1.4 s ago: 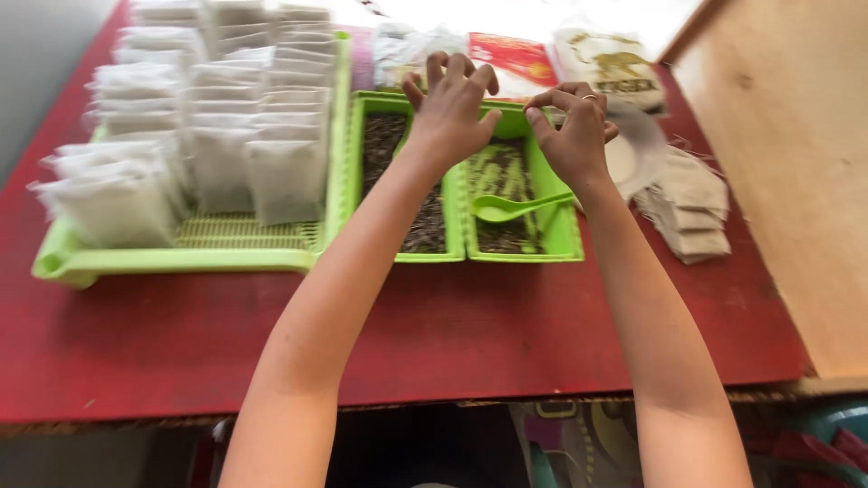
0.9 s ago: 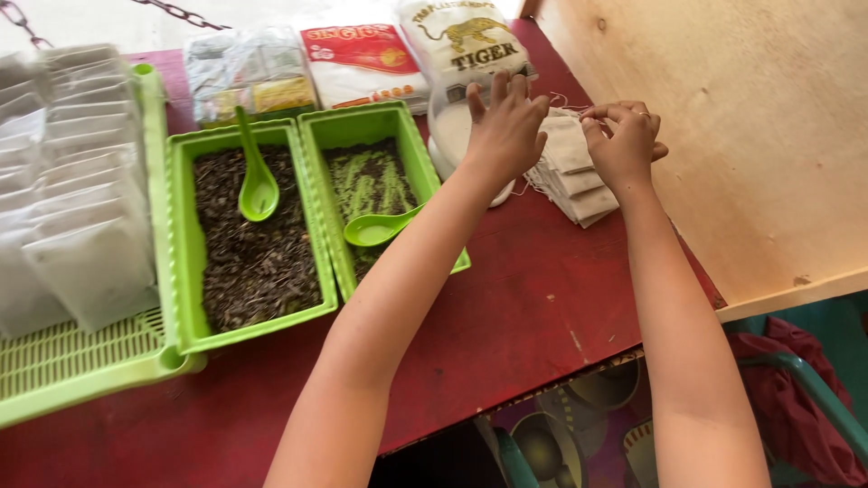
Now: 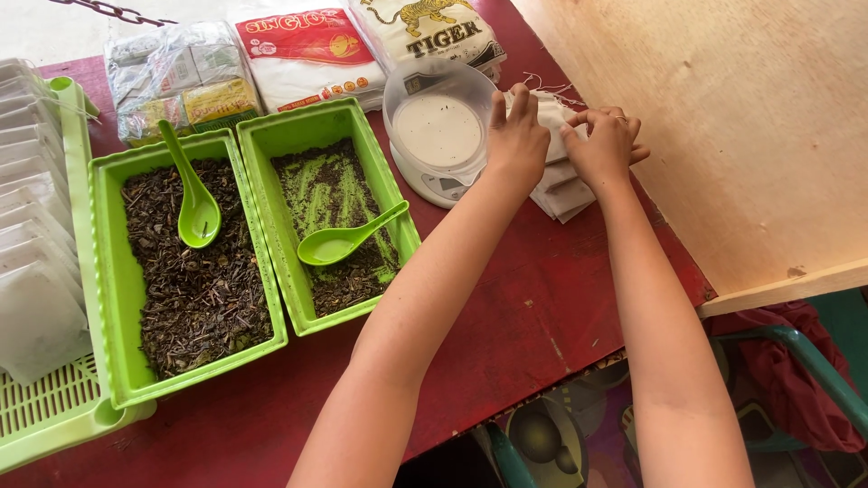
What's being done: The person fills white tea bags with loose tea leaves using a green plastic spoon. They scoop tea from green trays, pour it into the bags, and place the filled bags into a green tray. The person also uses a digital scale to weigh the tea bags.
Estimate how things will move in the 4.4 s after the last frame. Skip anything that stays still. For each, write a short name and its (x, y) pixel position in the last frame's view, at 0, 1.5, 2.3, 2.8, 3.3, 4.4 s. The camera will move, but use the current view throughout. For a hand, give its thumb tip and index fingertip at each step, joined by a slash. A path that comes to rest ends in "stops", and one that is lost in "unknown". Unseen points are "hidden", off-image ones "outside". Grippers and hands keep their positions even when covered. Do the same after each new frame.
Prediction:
white drawstring tea bag: (557, 133) (570, 126) (314, 52) (61, 144) (136, 195) (124, 222)
left hand: (527, 156)/(531, 142) (538, 132)/(544, 141) (273, 19)/(322, 49) outside/(2, 122) (110, 180)/(100, 183) (103, 184)/(113, 192)
right hand: (562, 128)/(565, 128) (588, 91)/(601, 130) (340, 59)/(329, 56) (127, 140)/(123, 110) (184, 145)/(189, 124) (142, 185)/(134, 180)

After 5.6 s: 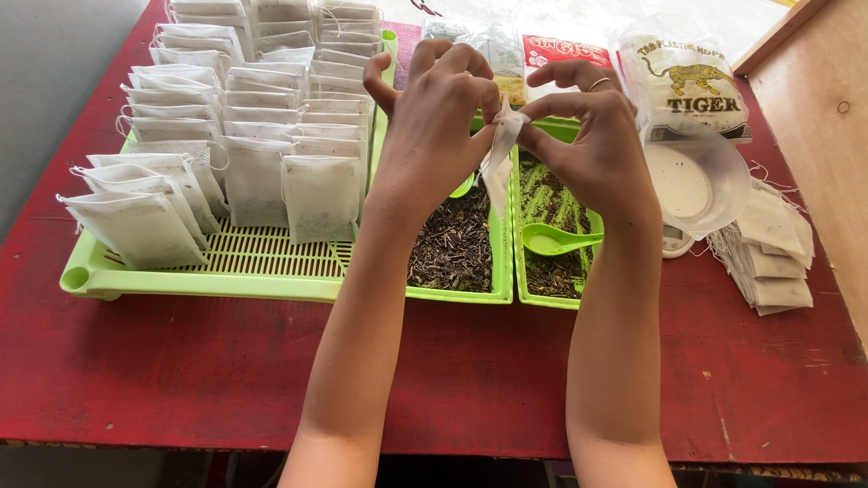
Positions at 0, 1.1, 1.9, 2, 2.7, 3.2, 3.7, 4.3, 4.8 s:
green plastic spoon: (562, 240) (562, 240) (562, 240) (562, 240) (562, 240) (562, 240) (562, 240) (565, 235) (554, 207)
left hand: (500, 129)/(495, 129) (501, 116)/(494, 118) (504, 125)/(502, 127) (504, 121)/(506, 127) (553, 177)/(528, 101) (527, 209)/(509, 88) (472, 175)/(478, 145) (474, 165)/(483, 161) (478, 161)/(492, 151)
right hand: (505, 129)/(515, 122) (509, 137)/(522, 107) (523, 126)/(533, 117) (525, 127)/(530, 119) (540, 110)/(548, 99) (538, 113)/(546, 100) (566, 196)/(562, 170) (594, 243)/(602, 236) (564, 193)/(574, 183)

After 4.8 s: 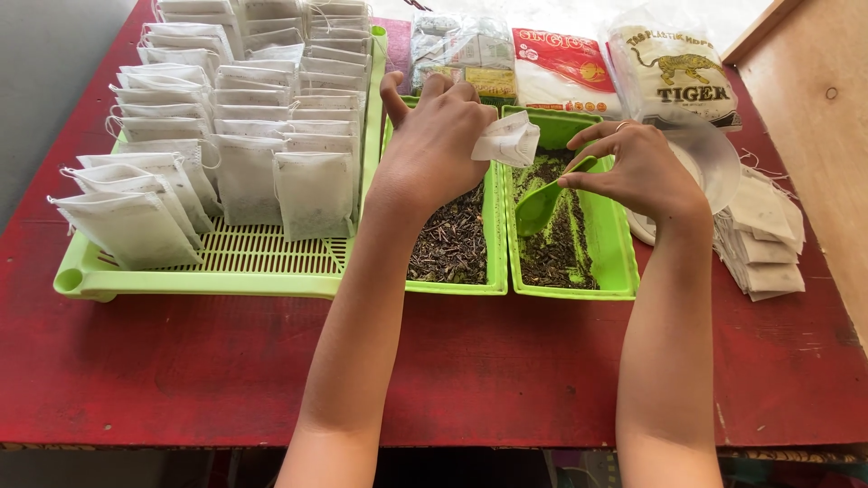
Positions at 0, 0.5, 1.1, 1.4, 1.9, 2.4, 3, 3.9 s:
green plastic spoon: (548, 198) (559, 187) (560, 220) (579, 194) (571, 205) (561, 162) (564, 185) (569, 224)
left hand: (471, 153)/(485, 142) (477, 156)/(486, 149) (475, 162)/(484, 154) (475, 163)/(485, 158) (475, 162)/(482, 162) (472, 164)/(480, 160) (474, 165)/(476, 165) (465, 167)/(474, 169)
right hand: (557, 183)/(567, 174) (566, 168)/(578, 159) (558, 199)/(573, 183) (578, 172)/(589, 162) (563, 182)/(579, 170) (557, 162)/(560, 146) (559, 206)/(564, 211) (560, 170)/(574, 193)

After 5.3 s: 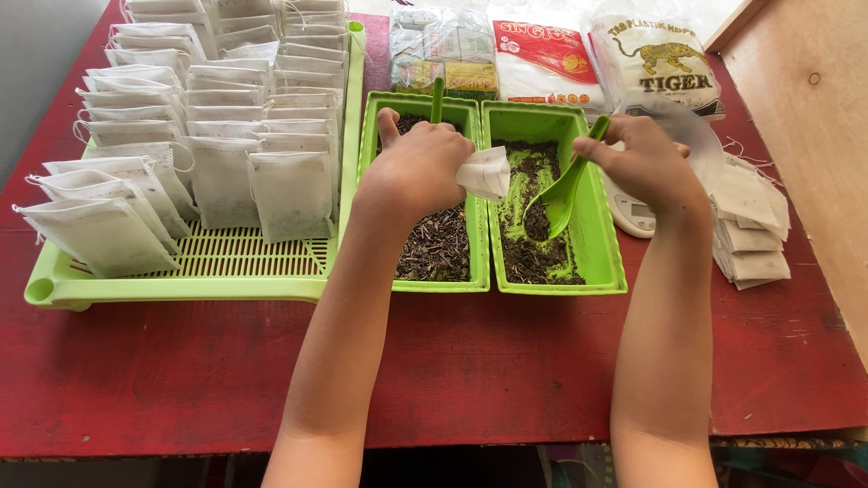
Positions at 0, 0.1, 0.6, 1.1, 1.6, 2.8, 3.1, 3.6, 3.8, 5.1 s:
white drawstring tea bag: (481, 174) (482, 176) (490, 188) (492, 156) (458, 151) (470, 160) (492, 160) (514, 131) (511, 146) (547, 101)
green plastic spoon: (563, 194) (570, 187) (569, 150) (546, 130) (552, 176) (540, 222) stops
left hand: (453, 186)/(455, 174) (449, 189)/(458, 183) (494, 226)/(466, 200) (519, 189)/(473, 181) (473, 177)/(426, 176) (473, 187)/(437, 184) (512, 184)/(466, 182) (497, 135)/(490, 121) (498, 121)/(494, 129) (483, 158)/(481, 159)
right hand: (571, 141)/(575, 153) (588, 129)/(583, 147) (614, 86)/(605, 106) (589, 119)/(583, 108) (561, 132)/(583, 121) (577, 175)/(590, 180) (505, 187)/(515, 160) (556, 116)/(562, 113) (525, 150)/(530, 126) (516, 169)/(525, 157)

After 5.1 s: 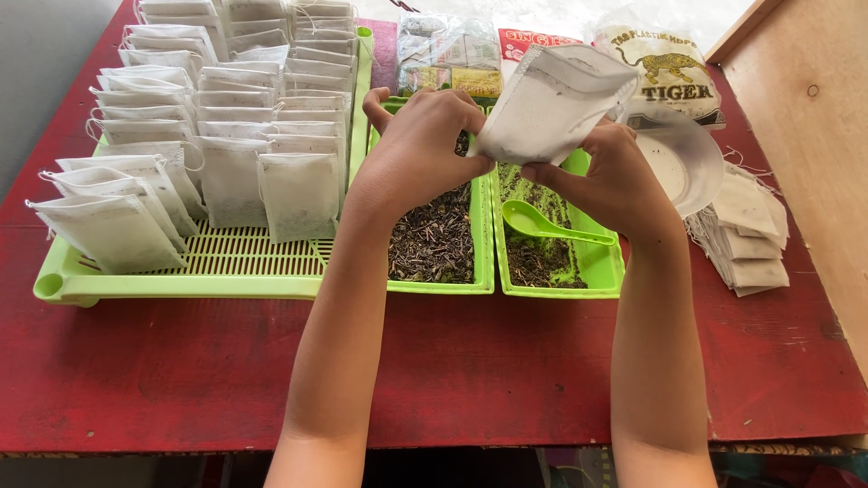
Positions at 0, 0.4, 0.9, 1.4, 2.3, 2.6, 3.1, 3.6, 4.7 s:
white drawstring tea bag: (553, 108) (539, 127) (527, 157) (526, 171) (509, 164) (509, 164) (513, 155) (501, 178) (509, 164)
left hand: (490, 163)/(487, 164) (520, 179)/(488, 169) (523, 151)/(513, 147) (533, 167)/(518, 145) (505, 128)/(505, 131) (511, 145)/(507, 118) (518, 155)/(504, 111) (516, 142)/(516, 152) (529, 187)/(519, 121)
right hand: (522, 174)/(530, 162) (528, 182)/(529, 166) (542, 148)/(545, 130) (533, 150)/(549, 144) (557, 150)/(541, 128) (530, 149)/(541, 143) (522, 156)/(537, 147) (522, 152)/(525, 142) (531, 142)/(540, 137)

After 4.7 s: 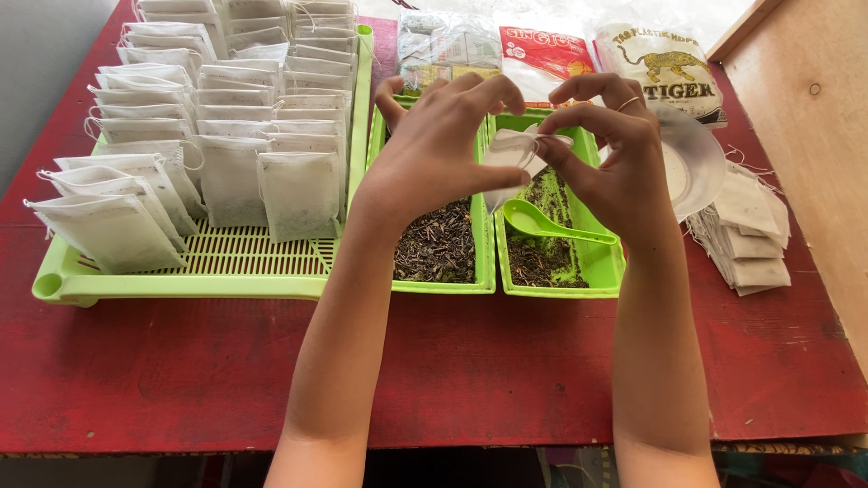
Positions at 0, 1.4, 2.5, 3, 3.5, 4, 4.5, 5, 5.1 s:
white drawstring tea bag: (511, 163) (500, 141) stops
green plastic spoon: (547, 225) (546, 212) (538, 242) (558, 242) (529, 225) (576, 250) (547, 214) (532, 232) (532, 231)
left hand: (532, 185)/(521, 118) (447, 166)/(459, 162) (454, 167)/(458, 158) (451, 165)/(460, 162) (451, 167)/(457, 161) (451, 166)/(456, 163) (447, 167)/(456, 165) stops
right hand: (533, 140)/(543, 135) (564, 222)/(579, 207) (536, 227)/(550, 220) (545, 208)/(557, 194) (523, 204)/(534, 195) (560, 202)/(569, 214) (538, 175)/(557, 180) (515, 203)/(559, 204) (521, 201)/(567, 197)

